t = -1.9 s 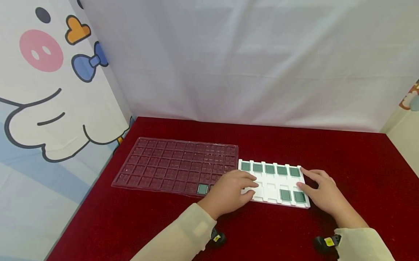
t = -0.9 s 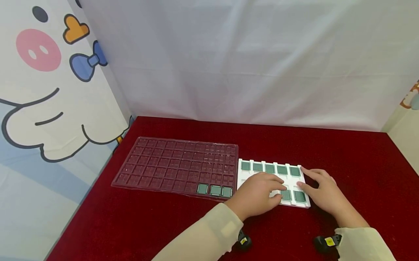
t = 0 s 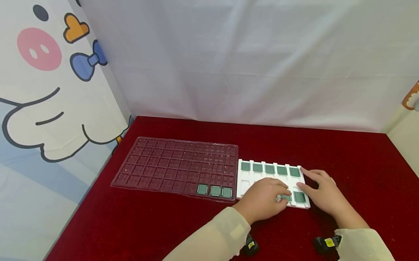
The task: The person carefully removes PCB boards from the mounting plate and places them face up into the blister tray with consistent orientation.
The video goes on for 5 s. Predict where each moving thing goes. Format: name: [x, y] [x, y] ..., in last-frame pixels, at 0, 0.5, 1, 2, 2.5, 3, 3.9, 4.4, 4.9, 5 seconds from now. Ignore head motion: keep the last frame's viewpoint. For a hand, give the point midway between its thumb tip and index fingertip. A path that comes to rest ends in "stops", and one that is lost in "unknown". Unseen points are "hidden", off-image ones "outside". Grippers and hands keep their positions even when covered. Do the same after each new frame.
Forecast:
small square green PCB: [286, 197] [286, 197] [285, 197] [287, 197] [283, 196] [275, 194] [267, 193] [257, 190] [245, 188] [244, 187]
left hand: [281, 193] [280, 195] [281, 194] [281, 192] [276, 192] [268, 191] [261, 190] [252, 187] [241, 185] [239, 184]

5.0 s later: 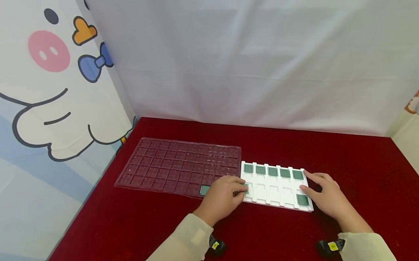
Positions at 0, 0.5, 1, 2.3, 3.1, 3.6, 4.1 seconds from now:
small square green PCB: [246, 189] [236, 189] [227, 188] [204, 186] [196, 189] stops
left hand: [242, 186] [232, 186] [225, 187] [203, 184] [195, 185] stops

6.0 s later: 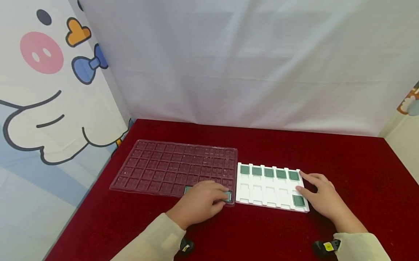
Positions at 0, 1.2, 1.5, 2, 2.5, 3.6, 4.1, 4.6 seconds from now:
left hand: [223, 196] [260, 199] [269, 201] [286, 204] [296, 202] [293, 200] stops

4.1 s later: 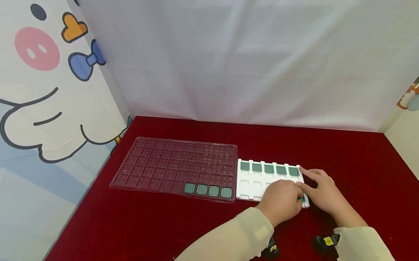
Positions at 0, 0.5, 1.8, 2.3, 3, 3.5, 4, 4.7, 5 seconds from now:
small square green PCB: [301, 198] [302, 199] [290, 203] [280, 203] [267, 199] [262, 199] [245, 196] [224, 191] [217, 190]
left hand: [291, 195] [293, 195] [281, 199] [273, 201] [261, 196] [256, 196] [241, 193] [221, 189] [214, 187]

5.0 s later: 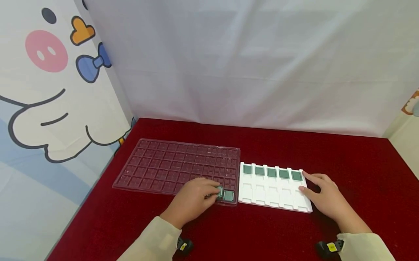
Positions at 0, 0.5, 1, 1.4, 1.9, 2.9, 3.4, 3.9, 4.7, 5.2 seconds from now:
small square green PCB: [219, 192] [208, 189] [196, 187] [189, 187] [182, 187] [182, 188] [182, 189] [182, 190] hidden hidden
left hand: [216, 190] [205, 188] [195, 186] [187, 185] [181, 185] [181, 186] [181, 186] [181, 185] [201, 180] [223, 175]

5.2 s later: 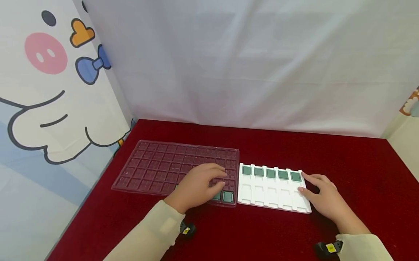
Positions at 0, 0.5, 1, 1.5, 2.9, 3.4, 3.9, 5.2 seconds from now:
left hand: [222, 176] [236, 168] [248, 165] [254, 161] [256, 170] [254, 172] [254, 173] [257, 170]

